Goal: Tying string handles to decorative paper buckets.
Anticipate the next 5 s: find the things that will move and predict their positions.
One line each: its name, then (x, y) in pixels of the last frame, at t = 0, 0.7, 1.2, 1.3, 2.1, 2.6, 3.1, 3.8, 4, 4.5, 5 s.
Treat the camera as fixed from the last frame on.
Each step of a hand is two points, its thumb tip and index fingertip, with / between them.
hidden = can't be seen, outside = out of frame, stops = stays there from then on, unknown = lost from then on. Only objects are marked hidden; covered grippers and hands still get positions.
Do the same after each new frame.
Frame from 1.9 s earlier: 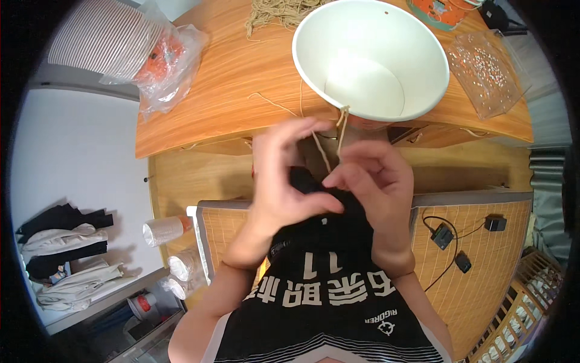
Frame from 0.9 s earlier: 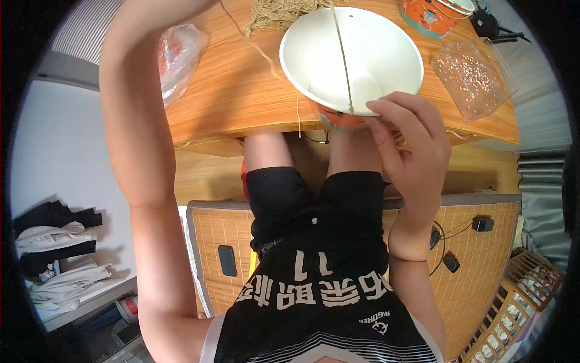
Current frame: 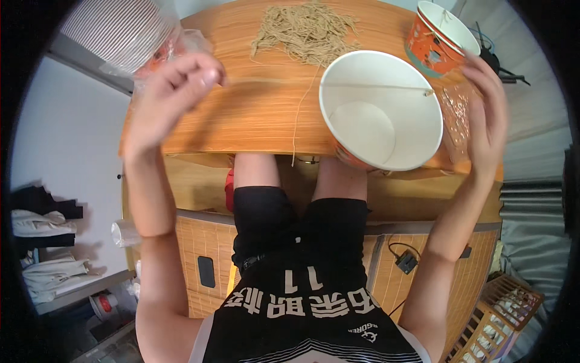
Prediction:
orange paper bucket with white interior: (379, 111) (354, 109) (354, 109) (354, 109) (363, 93) stops
tan string handle: (331, 84) (320, 131) (306, 111) (321, 111) (326, 121) (301, 89) (296, 90) (295, 86) (296, 85) (319, 70) (315, 99)
left hand: (212, 74)/(218, 77) (282, 180)/(282, 182) (246, 155)/(259, 153) (247, 145)/(257, 141) (299, 223)/(291, 217) (310, 143)/(317, 139) (308, 148)/(310, 141) (299, 157)/(306, 150) (299, 161)/(311, 150) (329, 203)/(339, 136) (331, 179)/(332, 167)
right hand: (472, 90)/(464, 75) (286, 198)/(285, 186) (347, 178)/(347, 164) (369, 172)/(375, 156) (371, 140)/(364, 129) (365, 136)/(357, 120) (369, 151)/(375, 133) (346, 159)/(347, 152) (345, 156)/(351, 159) (325, 164)/(342, 172) (329, 172)/(348, 172)

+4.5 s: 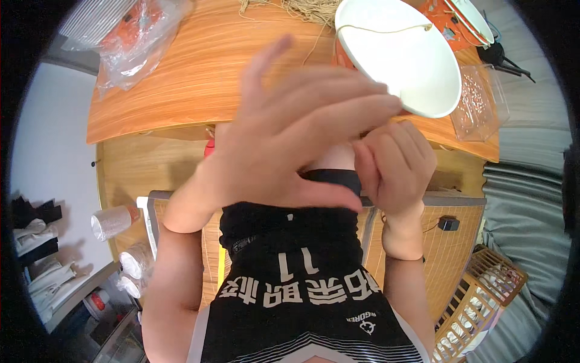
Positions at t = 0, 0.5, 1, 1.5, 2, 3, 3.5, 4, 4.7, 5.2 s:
orange paper bucket with white interior: (397, 56) (397, 56) (397, 56) (397, 56) (397, 56) (390, 55) (386, 59) (413, 67) (431, 75) (429, 74)
tan string handle: (349, 26) (339, 59) (340, 54) (337, 56) (345, 51) (354, 50) (356, 48) (365, 73) (381, 98) (397, 83)
left hand: (356, 187)/(382, 108) (354, 156)/(359, 143) (341, 137)/(343, 133) (347, 153)/(353, 145) (344, 108)/(350, 104) (360, 97)/(352, 97) (329, 68)/(298, 45) (358, 90)/(337, 60) (397, 74)/(400, 70) (389, 69)/(390, 60)
right hand: (346, 138)/(367, 148) (352, 148)/(373, 149) (359, 146)/(369, 126) (360, 150)/(363, 146) (465, 121)/(435, 126) (399, 92)/(380, 74) (405, 71)/(402, 61) (465, 128)/(471, 118) (348, 113)/(356, 101) (342, 103)/(362, 99)

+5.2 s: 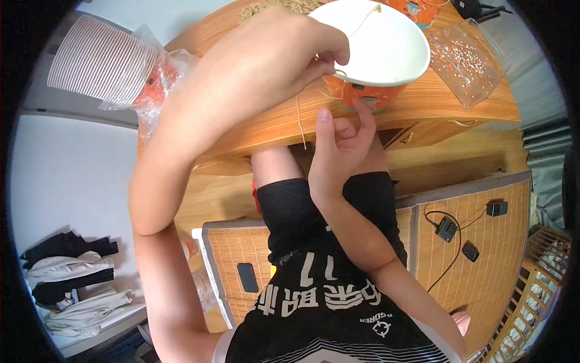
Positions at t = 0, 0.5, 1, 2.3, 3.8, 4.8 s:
orange paper bucket with white interior: (373, 53) (360, 39) (358, 40) (354, 45) (346, 49) (345, 48)
tan string handle: (343, 74) (326, 54) (327, 66) (308, 57) (304, 61) (314, 74)
left hand: (328, 67)/(329, 59) (316, 64)/(317, 50) (313, 70)/(306, 58) (330, 110)/(331, 87) (313, 88)/(316, 83) (310, 119)/(302, 108)
right hand: (328, 109)/(348, 100) (314, 71)/(312, 70) (332, 93)/(330, 87) (319, 110)/(349, 95) (330, 97)/(324, 89) (322, 103)/(312, 97)

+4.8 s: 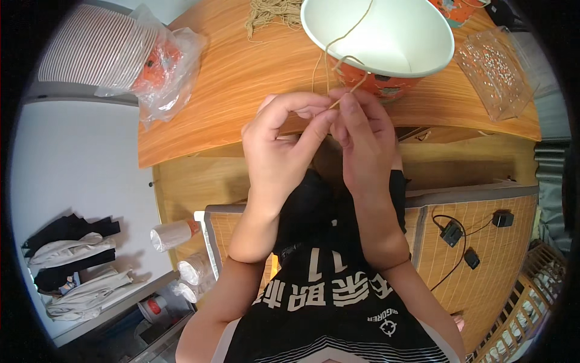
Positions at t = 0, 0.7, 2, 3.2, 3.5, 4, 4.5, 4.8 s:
orange paper bucket with white interior: (377, 38) (388, 36) (369, 35) (377, 34) (397, 20) stops
tan string handle: (337, 64) (362, 80) (358, 82) (330, 63) (333, 67) (359, 49) (371, 39) (371, 39)
left hand: (328, 116)/(320, 102) (355, 54)/(345, 53) (337, 80)/(336, 76) (352, 126)/(357, 114) (366, 129)/(365, 118) (329, 41)/(323, 41) (375, 47)/(367, 50) (380, 47)/(373, 49)
right hand: (345, 99)/(333, 89) (350, 90)/(343, 87) (380, 108)/(376, 100) (386, 118)/(373, 102) (381, 100)/(369, 94) (378, 101)/(371, 91) (397, 100)/(392, 91) (407, 100)/(402, 90)

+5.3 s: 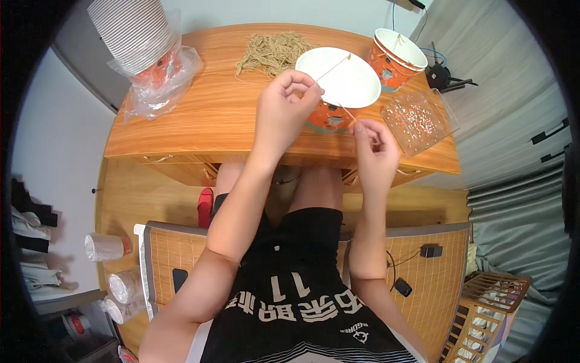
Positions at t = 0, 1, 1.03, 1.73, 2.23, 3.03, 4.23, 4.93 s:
orange paper bucket with white interior: (338, 85) (327, 88) (326, 87) (323, 84) (330, 93) (329, 94) (344, 104) (332, 98)
tan string handle: (323, 91) (303, 86) (303, 87) (363, 88) (354, 101) (330, 105) (329, 128) (337, 142)
left hand: (317, 89)/(313, 89) (303, 93)/(297, 82) (304, 91)/(296, 78) (354, 124)/(360, 112) (298, 98)/(300, 83) (319, 120)/(322, 101) (304, 121)/(304, 111) (299, 120)/(298, 117)
right hand: (357, 126)/(358, 121) (323, 97)/(307, 69) (322, 97)/(306, 68) (338, 88)/(318, 81) (324, 119)/(310, 99) (332, 114)/(346, 99) (372, 152)/(352, 150) (341, 146)/(344, 133)

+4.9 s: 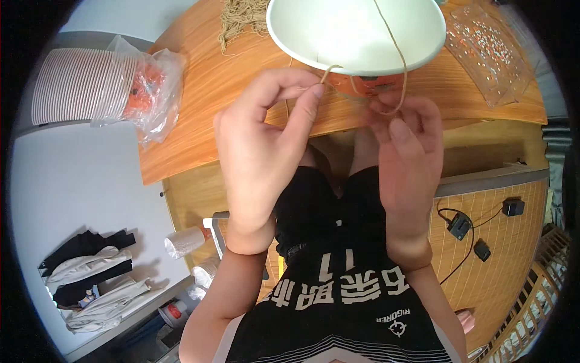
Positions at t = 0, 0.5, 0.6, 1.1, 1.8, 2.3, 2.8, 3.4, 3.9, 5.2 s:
tan string handle: (385, 113) (374, 129) (370, 133) (364, 142) (354, 127) (360, 111) (366, 121) (363, 131) (354, 112) (369, 106)
left hand: (311, 92)/(306, 90) (317, 96)/(311, 84) (317, 91)/(311, 80) (318, 92)/(314, 82) (322, 105)/(330, 92) (339, 102)/(337, 94) (338, 99)/(337, 91) (322, 93)/(311, 88) (333, 113)/(336, 95) (327, 101)/(317, 90)
right hand: (392, 117)/(393, 91) (387, 97)/(362, 84) (376, 94)/(350, 88) (349, 109)/(336, 108) (335, 115)/(335, 104) (334, 119)/(346, 96) (343, 117)/(348, 104) (349, 112)/(355, 99) (347, 107)/(345, 85) (341, 111)/(351, 86)

